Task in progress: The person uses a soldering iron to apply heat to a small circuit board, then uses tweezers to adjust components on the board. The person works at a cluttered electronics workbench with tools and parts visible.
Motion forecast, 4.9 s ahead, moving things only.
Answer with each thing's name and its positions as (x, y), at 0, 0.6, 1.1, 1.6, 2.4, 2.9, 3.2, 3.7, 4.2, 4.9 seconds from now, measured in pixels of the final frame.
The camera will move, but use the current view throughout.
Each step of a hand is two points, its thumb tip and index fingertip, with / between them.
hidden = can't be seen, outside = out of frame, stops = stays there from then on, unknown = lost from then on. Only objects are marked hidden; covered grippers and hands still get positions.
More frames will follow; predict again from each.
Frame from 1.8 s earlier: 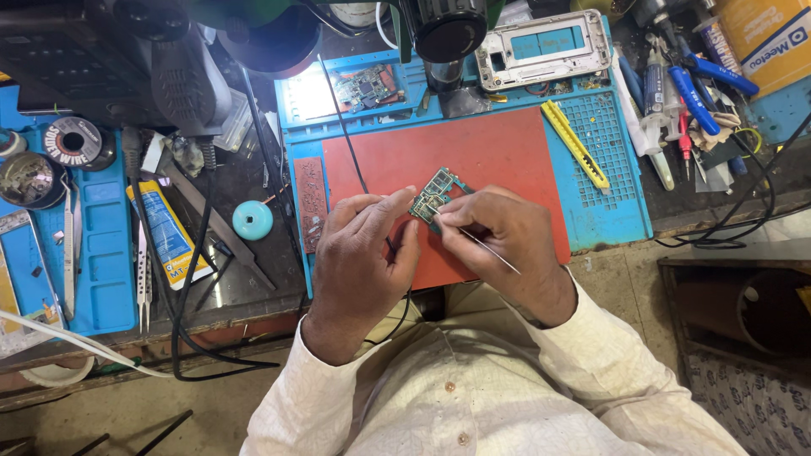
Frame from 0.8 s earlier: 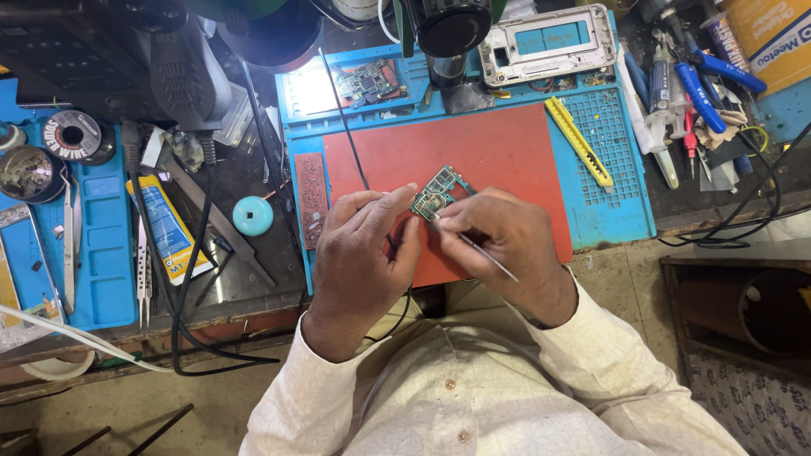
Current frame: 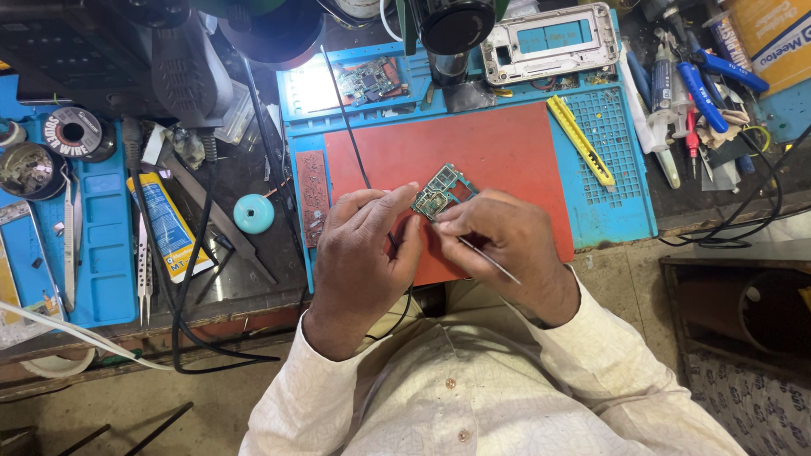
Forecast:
thin metal blade tool: (479, 252) (481, 253) (487, 234) (481, 246) (482, 241) (485, 233) (483, 235) (484, 235) (479, 237) (480, 241)
right hand: (445, 235)/(452, 224) (448, 237)/(454, 226) (452, 223)/(458, 213) stops

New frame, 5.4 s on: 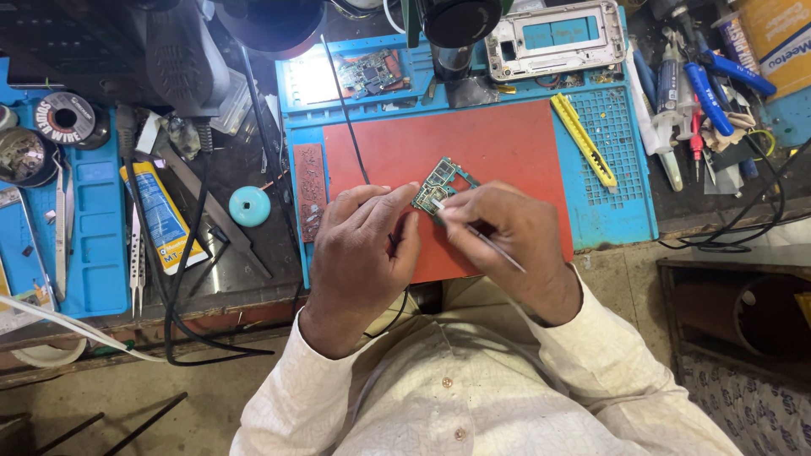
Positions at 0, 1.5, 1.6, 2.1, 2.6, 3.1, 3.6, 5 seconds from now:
small green circuit board: (444, 189) (451, 195) (451, 195) (451, 195) (451, 195) (434, 196) (429, 194) (425, 192)
thin metal blade tool: (480, 236) (527, 233) (534, 220) (537, 263) (574, 218) (498, 248) (475, 244) (481, 231)
left hand: (415, 216)/(413, 188) (411, 231)/(409, 238) (410, 223)/(406, 238) (454, 270)/(457, 258) (444, 234)/(479, 128) (438, 239)/(404, 149) (425, 233)/(404, 164) (426, 231)/(398, 158)
right hand: (449, 225)/(452, 214) (479, 234)/(494, 226) (495, 216)/(513, 210) (493, 273)/(507, 267) (539, 211)/(546, 205) (477, 237)/(478, 226) (452, 232)/(456, 221) (456, 229)/(452, 216)

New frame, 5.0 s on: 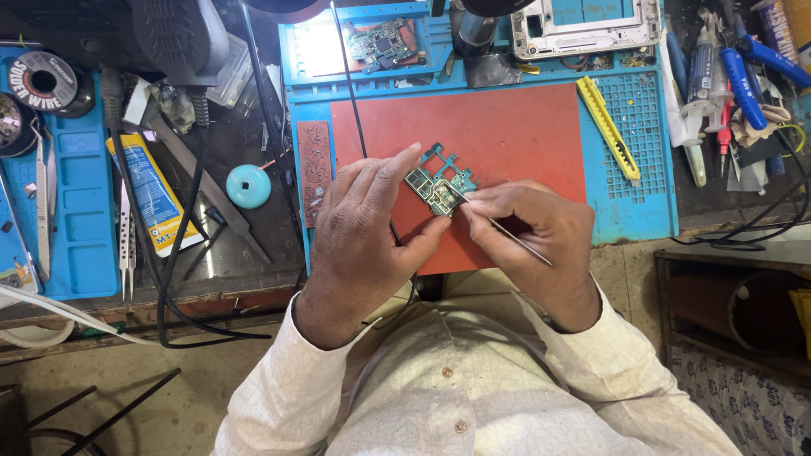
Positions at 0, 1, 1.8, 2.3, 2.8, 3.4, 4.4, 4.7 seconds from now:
thin metal blade tool: (499, 227) (492, 234) (487, 240) (488, 242) (489, 242) (514, 231) (500, 232) (506, 228)
right hand: (473, 224)/(470, 210) (472, 224)/(466, 210) (468, 224)/(468, 210) (464, 221)/(476, 217) (464, 223)/(473, 217) (482, 220)/(486, 211) (476, 223)/(475, 213) (475, 223)/(477, 213)

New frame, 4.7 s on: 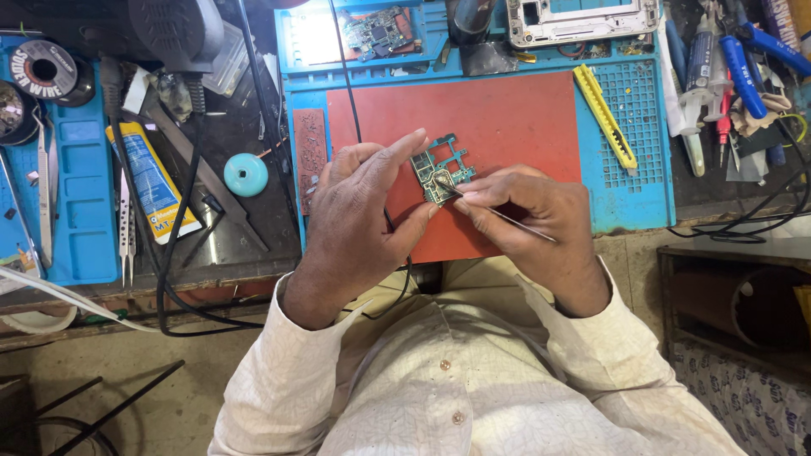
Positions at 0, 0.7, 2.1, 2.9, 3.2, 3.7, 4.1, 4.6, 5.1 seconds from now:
thin metal blade tool: (497, 213) (500, 211) (509, 231) (564, 195) (530, 215) (512, 216) (493, 217) stops
left hand: (431, 214)/(421, 132) (431, 216)/(427, 135) (439, 221)/(430, 214) (505, 332)/(481, 308) (441, 220)/(423, 146) (444, 206)/(418, 117) (442, 203)/(422, 130) (442, 204)/(421, 136) unknown
right hand: (467, 208)/(468, 197) (470, 210)/(471, 198) (478, 237)/(482, 229) (524, 193)/(529, 174) (493, 206)/(498, 196) (479, 202)/(486, 192) (461, 200)/(475, 190) stops

